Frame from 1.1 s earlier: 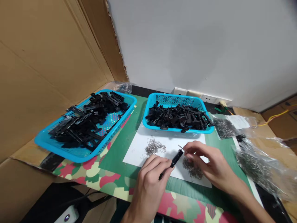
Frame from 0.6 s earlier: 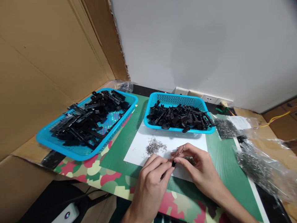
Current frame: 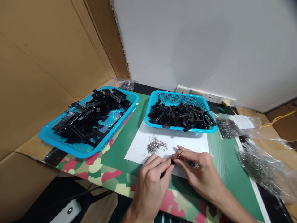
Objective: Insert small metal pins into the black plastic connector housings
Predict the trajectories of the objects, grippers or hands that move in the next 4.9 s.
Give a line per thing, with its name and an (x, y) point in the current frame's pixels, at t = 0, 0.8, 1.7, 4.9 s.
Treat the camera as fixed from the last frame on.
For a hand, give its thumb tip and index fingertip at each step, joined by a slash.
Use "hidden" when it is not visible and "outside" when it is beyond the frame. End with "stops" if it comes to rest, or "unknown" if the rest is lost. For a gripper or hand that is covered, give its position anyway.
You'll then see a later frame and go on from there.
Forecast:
black plastic connector housing: (171, 163) (176, 158) (172, 147) (182, 147)
thin metal rod tool: (180, 152) (179, 156) (183, 144) hidden
left hand: (171, 164)/(175, 167) (172, 165)/(176, 173) unknown
right hand: (177, 159)/(174, 166) (176, 160)/(171, 166) (181, 144)/(179, 147) (190, 143)/(186, 143)

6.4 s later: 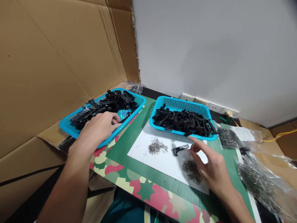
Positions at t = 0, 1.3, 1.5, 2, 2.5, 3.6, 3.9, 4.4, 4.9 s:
black plastic connector housing: hidden (141, 127) (164, 144) (176, 153) (177, 153) (176, 155) (177, 154) (181, 164) (181, 164)
thin metal rod tool: hidden (197, 145) (199, 145) (199, 145) (192, 146) (191, 148) stops
left hand: (120, 124)/(120, 126) (138, 130)/(139, 129) (159, 149)/(160, 153) (174, 160)/(173, 157) (180, 163)/(180, 162) (177, 160)/(179, 165) (176, 164)/(178, 158) (182, 171)/(188, 159) (183, 172)/(188, 160)
right hand: (192, 151)/(187, 140) (194, 153)/(193, 154) (194, 152)/(193, 152) (195, 153)/(196, 155) (184, 164)/(188, 164) (178, 161)/(179, 163) (192, 156)/(194, 160) (192, 161)/(195, 166) (189, 158)/(191, 163)

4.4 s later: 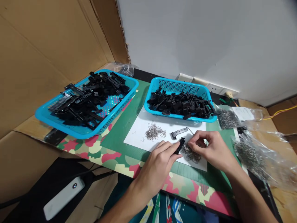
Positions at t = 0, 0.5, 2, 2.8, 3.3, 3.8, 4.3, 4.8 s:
black plastic connector housing: (179, 147) (179, 148) (178, 148) (178, 147) (179, 146) (171, 142) (172, 139) (172, 143)
left hand: (180, 154)/(185, 142) (180, 155)/(185, 143) (179, 152)/(184, 143) (179, 151)/(184, 143) (180, 151)/(185, 144) (173, 145)/(174, 138) (175, 146)/(179, 139) (176, 146)/(181, 140)
right hand: (190, 143)/(192, 148) (186, 141)/(189, 145) (198, 134)/(200, 138) (188, 133)/(191, 135) (188, 134)/(188, 137) (205, 132)/(201, 136) (199, 140)/(200, 143) (199, 140)/(201, 143)

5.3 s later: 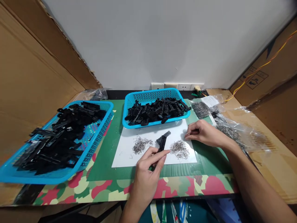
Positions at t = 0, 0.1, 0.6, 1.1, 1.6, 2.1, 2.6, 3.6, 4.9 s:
black plastic connector housing: (160, 149) (161, 149) (164, 143) (169, 140) (165, 139) (162, 138) (159, 142) (143, 148) (135, 149)
thin metal rod tool: hidden hidden hidden (179, 131) (183, 138) (179, 142) (184, 142) (177, 143) (157, 147)
left hand: (165, 156)/(170, 150) (165, 156)/(171, 150) (169, 149)/(172, 146) (175, 145)/(179, 145) (172, 146)/(175, 143) (168, 145)/(171, 149) (161, 151)/(159, 141) (145, 158)/(138, 144) (138, 157)/(145, 154)
right hand: (184, 139)/(187, 141) (184, 138)/(186, 140) (174, 145)/(178, 147) (177, 140)/(180, 140) (175, 149)/(180, 148) (170, 147)/(171, 147) (172, 146)/(172, 149) (178, 145)/(174, 147) (157, 147)/(156, 149)

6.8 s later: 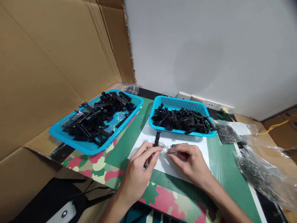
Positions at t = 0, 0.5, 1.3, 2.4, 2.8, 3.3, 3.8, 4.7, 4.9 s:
black plastic connector housing: (156, 142) (168, 151) (174, 149) (192, 147) (192, 146) (195, 147) (196, 147) (190, 150) (190, 150)
thin metal rod tool: (172, 153) (179, 159) (189, 164) (204, 160) (202, 159) (204, 156) (204, 155) (203, 139) (202, 141)
left hand: (157, 153)/(164, 151) (168, 159)/(168, 167) (175, 162)/(179, 164) (191, 155)/(188, 143) (190, 154)/(190, 144) (190, 151)/(196, 144) (190, 151)/(192, 144) (190, 152)/(192, 152) (190, 152)/(192, 152)
right hand: (170, 154)/(168, 157) (170, 160)/(168, 160) (179, 163)/(178, 164) (197, 157)/(194, 155) (196, 155)/(193, 153) (197, 154)/(194, 152) (201, 152)/(195, 149) (195, 145)/(198, 140) (194, 146)/(197, 142)

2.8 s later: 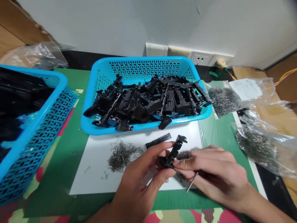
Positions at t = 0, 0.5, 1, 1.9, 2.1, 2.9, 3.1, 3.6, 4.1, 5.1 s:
black plastic connector housing: (158, 141) (158, 141) (158, 141) (158, 141) (158, 141) (158, 141) (158, 141) (158, 141) (158, 141) (162, 161)
black plastic connector housing: (174, 152) (179, 157) (180, 156) (172, 160) (171, 162) (180, 169) (155, 151) hidden hidden hidden
thin metal rod tool: (192, 182) (196, 176) (195, 170) (190, 140) (190, 144) (218, 151) (236, 137) hidden hidden (189, 190)
left hand: (173, 168)/(170, 146) (171, 168)/(180, 148) (171, 164)/(173, 153) (173, 160)/(175, 159) (173, 161)/(175, 161) (176, 171)/(183, 170) (151, 155)/(149, 156) (105, 116)/(100, 107) (50, 164)/(58, 154) (147, 175)/(150, 168)
right hand: (182, 171)/(175, 172) (182, 174)/(177, 174) (189, 163)/(179, 159) (178, 152)/(183, 146) (177, 152)/(181, 150) (199, 155)/(198, 155) (219, 141)/(222, 133) (192, 150)/(178, 149) (166, 140)/(167, 134) (179, 165)/(173, 171)

